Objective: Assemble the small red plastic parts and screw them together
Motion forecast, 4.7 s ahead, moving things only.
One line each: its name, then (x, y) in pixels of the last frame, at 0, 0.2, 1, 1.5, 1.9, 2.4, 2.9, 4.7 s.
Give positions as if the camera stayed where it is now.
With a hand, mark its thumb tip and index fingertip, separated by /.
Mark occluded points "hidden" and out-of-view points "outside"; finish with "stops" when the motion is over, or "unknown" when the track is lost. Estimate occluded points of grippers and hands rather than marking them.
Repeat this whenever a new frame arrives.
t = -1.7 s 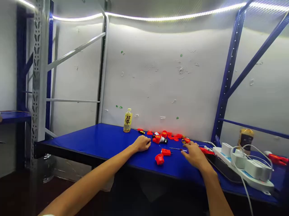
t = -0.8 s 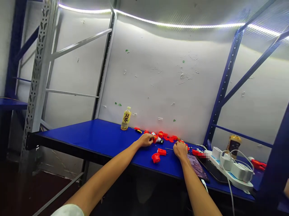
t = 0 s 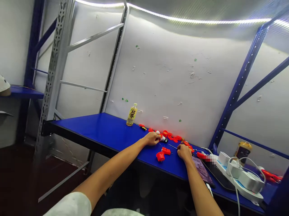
red plastic lamp socket housing with brass insert: (160, 157) (160, 157) (160, 157) (160, 157) (161, 150) (169, 145) (167, 148) hidden
right hand: (181, 151)/(177, 149) (180, 150)/(178, 147) (162, 151)/(160, 149) (162, 158)/(155, 152) (162, 154)/(157, 150) (169, 150)/(163, 142) (167, 150)/(165, 145) unknown

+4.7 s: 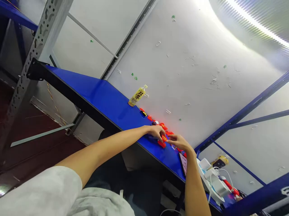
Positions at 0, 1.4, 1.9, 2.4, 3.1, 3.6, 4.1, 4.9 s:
small screwdriver with dark red handle: hidden (183, 131) (185, 130) (187, 133) (174, 129) (172, 128) (173, 127) (175, 132)

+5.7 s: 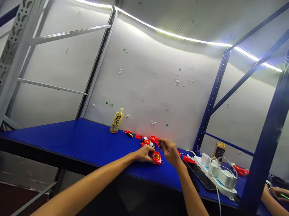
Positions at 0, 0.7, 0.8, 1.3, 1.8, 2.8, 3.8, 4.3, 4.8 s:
right hand: (161, 143)/(157, 142) (161, 137)/(158, 140) stops

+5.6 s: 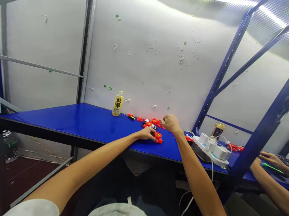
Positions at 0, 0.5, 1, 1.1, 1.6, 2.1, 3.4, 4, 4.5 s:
small screwdriver with dark red handle: (162, 123) (161, 123) (170, 131) (169, 132) (169, 136) (165, 126) stops
left hand: (158, 142)/(154, 138) (158, 143)/(152, 137) (160, 141)/(159, 138) (159, 142)/(160, 138) (159, 141)/(158, 138) (160, 144)/(155, 139) (161, 135)/(161, 137) (162, 135)/(162, 137) (164, 136)/(161, 137)
right hand: (161, 119)/(164, 123) (160, 119)/(162, 123) (167, 129)/(167, 130) (166, 131)/(165, 132) (165, 135)/(164, 136) (164, 123)/(165, 127) (161, 124)/(161, 121) (165, 123)/(163, 121) (163, 123)/(165, 124)

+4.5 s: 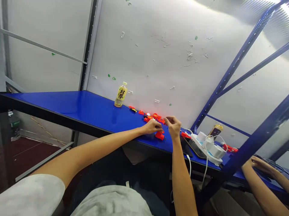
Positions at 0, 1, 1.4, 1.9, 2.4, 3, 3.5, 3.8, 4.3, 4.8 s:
small screwdriver with dark red handle: (165, 121) (165, 120) (165, 120) (166, 120) (171, 134) (170, 142) (170, 142) (168, 142) (166, 143) (164, 143)
left hand: (164, 131)/(161, 131) (163, 132)/(160, 132) (164, 131)/(160, 132) (160, 137)/(163, 131) (160, 138)/(163, 132) (160, 137)/(163, 134) stops
right hand: (165, 118)/(166, 119) (164, 117)/(163, 119) (166, 119)/(163, 116) (167, 119)/(164, 117) (170, 132)/(165, 129) (171, 143)/(167, 141) (171, 143)/(174, 148) (170, 141)/(171, 149) (167, 144)/(167, 149) (166, 145)/(164, 152)

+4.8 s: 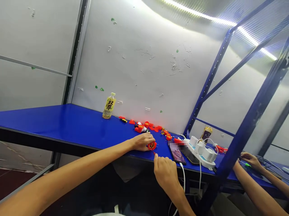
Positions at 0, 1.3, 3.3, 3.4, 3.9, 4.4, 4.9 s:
red plastic lamp socket housing with brass insert: (152, 145) (149, 142) (147, 144) (147, 144) (149, 144) (148, 140) (150, 139)
red plastic plug base with prongs: (155, 146) (152, 140) (148, 149) (149, 149) (150, 148) (149, 145) (151, 144)
small screwdriver with dark red handle: (155, 155) (155, 140) hidden hidden (152, 128) (153, 126) (155, 126)
left hand: (151, 146)/(154, 144) (149, 141)/(152, 142) (151, 140)/(151, 138) (151, 139)/(150, 141) (151, 140)/(149, 143) (150, 144)/(153, 138) (152, 142)/(153, 137)
right hand: (157, 157)/(157, 165) (154, 138)/(155, 142) unknown

